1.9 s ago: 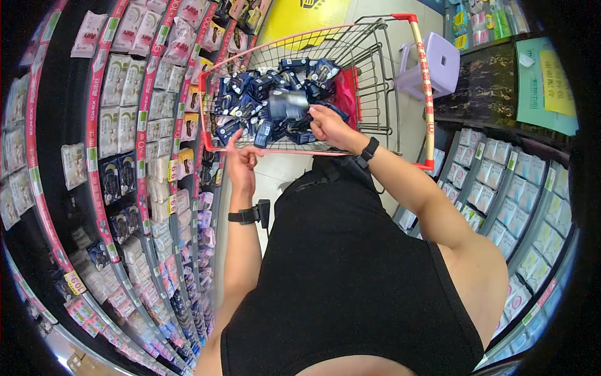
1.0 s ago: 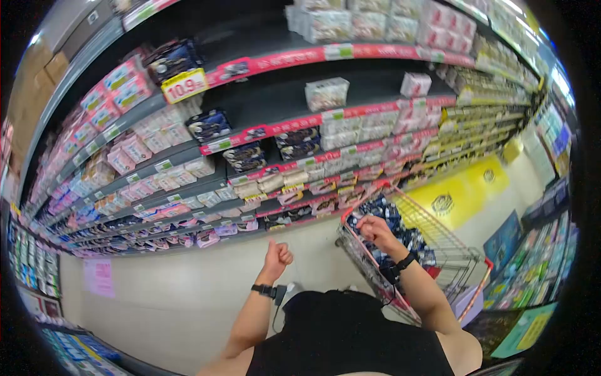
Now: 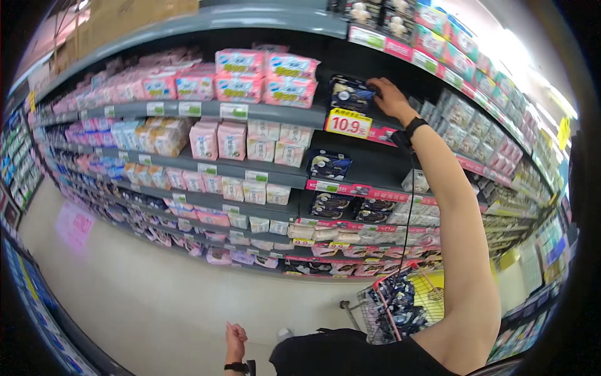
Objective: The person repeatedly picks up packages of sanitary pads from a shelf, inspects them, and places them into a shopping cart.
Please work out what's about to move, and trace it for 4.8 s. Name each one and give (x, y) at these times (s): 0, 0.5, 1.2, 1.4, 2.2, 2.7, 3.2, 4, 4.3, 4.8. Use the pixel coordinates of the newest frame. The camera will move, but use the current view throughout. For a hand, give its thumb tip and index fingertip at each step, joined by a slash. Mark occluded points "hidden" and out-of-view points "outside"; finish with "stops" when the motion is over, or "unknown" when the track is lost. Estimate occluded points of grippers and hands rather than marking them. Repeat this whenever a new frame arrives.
navy sanitary pad pack: (352, 86) (389, 103) (426, 300) (411, 319) (434, 316) (434, 312) (432, 298) (424, 288) (425, 289) (435, 297)
left hand: (225, 321)/(239, 334) (249, 305)/(256, 316) (398, 315)/(399, 285) (410, 330)/(414, 306) (435, 319)/(438, 300) (432, 310)/(435, 295) (427, 286)/(429, 288) (423, 268)/(422, 274) (417, 270)/(415, 276) (427, 284)/(424, 291)
right hand: (376, 97)/(368, 83) (400, 98)/(401, 95) (439, 291)/(437, 296) (420, 317)/(418, 319) (440, 325)/(441, 315) (441, 320)/(445, 309) (434, 311)/(435, 304) (428, 300)/(426, 302) (435, 296)/(438, 290) (437, 310)/(428, 311)

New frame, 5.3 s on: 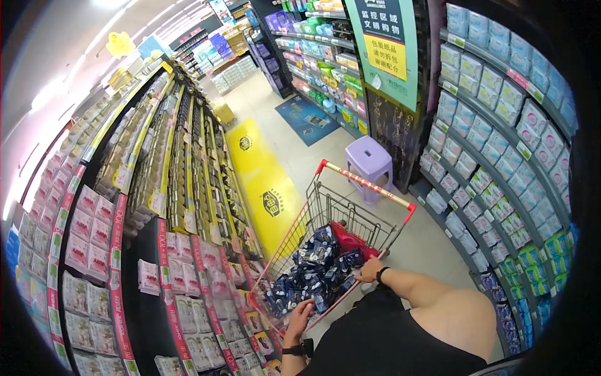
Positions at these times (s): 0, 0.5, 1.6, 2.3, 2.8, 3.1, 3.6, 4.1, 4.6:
red-trimmed wire shopping cart: (329, 254) (324, 257) (309, 246) (310, 234) (310, 219) (311, 217) (313, 215) stops
left hand: (310, 305)/(314, 301) (339, 318)/(320, 310) (332, 300)/(318, 294) (334, 332)/(327, 334) (340, 313)/(336, 313) (335, 337)/(335, 339) (330, 328)/(331, 329) (304, 335)/(304, 336) (279, 336)/(281, 336)
right hand: (352, 280)/(360, 271) (357, 288)/(359, 280) (333, 277)/(340, 270) (334, 262)/(340, 251) (338, 237)/(340, 233) (341, 231)/(342, 226) (338, 243)/(329, 225) (236, 284)/(218, 268) (113, 305)/(91, 295)

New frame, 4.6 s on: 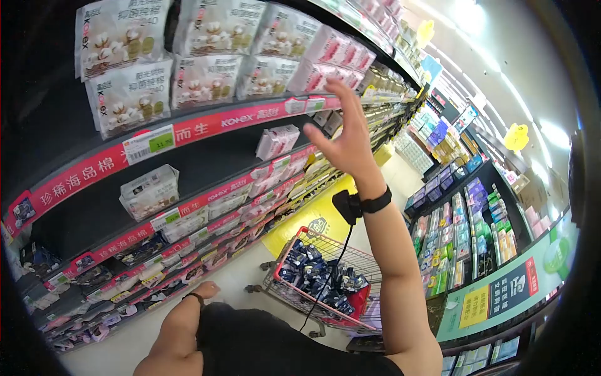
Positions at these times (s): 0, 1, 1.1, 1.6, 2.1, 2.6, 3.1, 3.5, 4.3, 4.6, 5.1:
white cotton-print sanitary pad pack: (285, 33) (296, 33) (304, 44) (292, 131) (268, 267) (301, 268) (347, 304) (351, 296) (327, 288) (317, 284) (283, 270)
left hand: (219, 290)/(217, 290) (194, 294)/(192, 294) (196, 290)/(194, 290) (204, 296)/(200, 295) (257, 274)/(255, 245) (330, 265)/(329, 257) (381, 307)/(388, 290) (381, 301)/(389, 286) (363, 280)/(362, 272) (339, 281)/(346, 266) (300, 258)/(298, 241)
right hand: (313, 126)/(330, 87) (273, 39)/(317, 28) (283, 49)/(330, 41) (268, 133)/(330, 124) (272, 264)/(287, 245) (340, 287)/(343, 269) (382, 315)/(393, 304) (393, 309)/(404, 297) (368, 289)/(361, 287) (357, 278)/(348, 277) (308, 276)/(310, 272)

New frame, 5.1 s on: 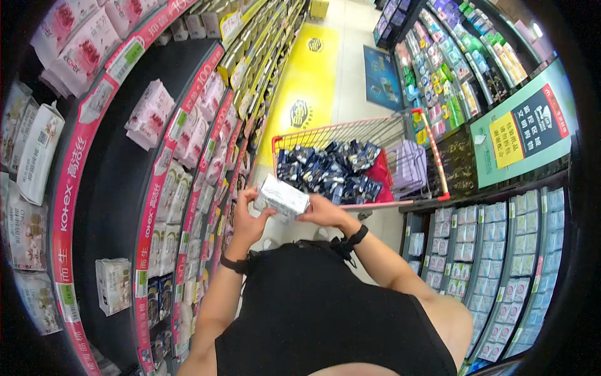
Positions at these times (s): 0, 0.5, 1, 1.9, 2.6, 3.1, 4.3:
white cotton-print sanitary pad pack: (283, 197) (256, 207) (275, 200) (370, 191) stops
white cotton-print sanitary pad pack: (39, 153) (39, 153) (39, 153) (39, 153) (39, 153) (39, 153) (89, 130)
left hand: (272, 210)/(256, 194) (253, 219)/(232, 193) (274, 199)/(272, 187) (399, 196)/(397, 192) (365, 199)/(356, 196) (330, 225)/(319, 218) (246, 275)/(242, 268)
right hand: (296, 219)/(297, 209) (277, 213)/(275, 191) (311, 187)/(308, 180) (402, 175)/(398, 179) (346, 151)/(345, 168) (291, 185)/(287, 176) (111, 170)/(84, 122)

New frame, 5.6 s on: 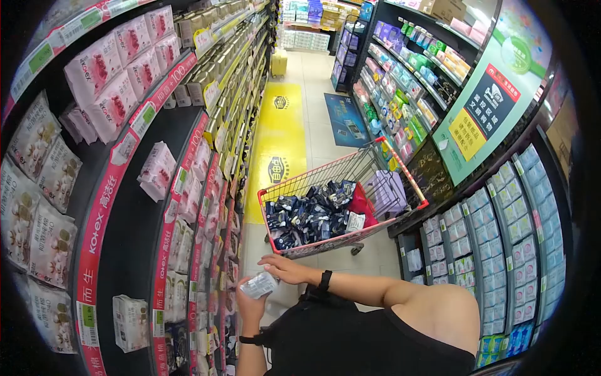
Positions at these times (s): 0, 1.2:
white cotton-print sanitary pad pack: (258, 285) (343, 199)
left hand: (269, 291)/(249, 279) (336, 201)/(323, 195)
right hand: (266, 269)/(261, 262) (356, 193)/(346, 189)

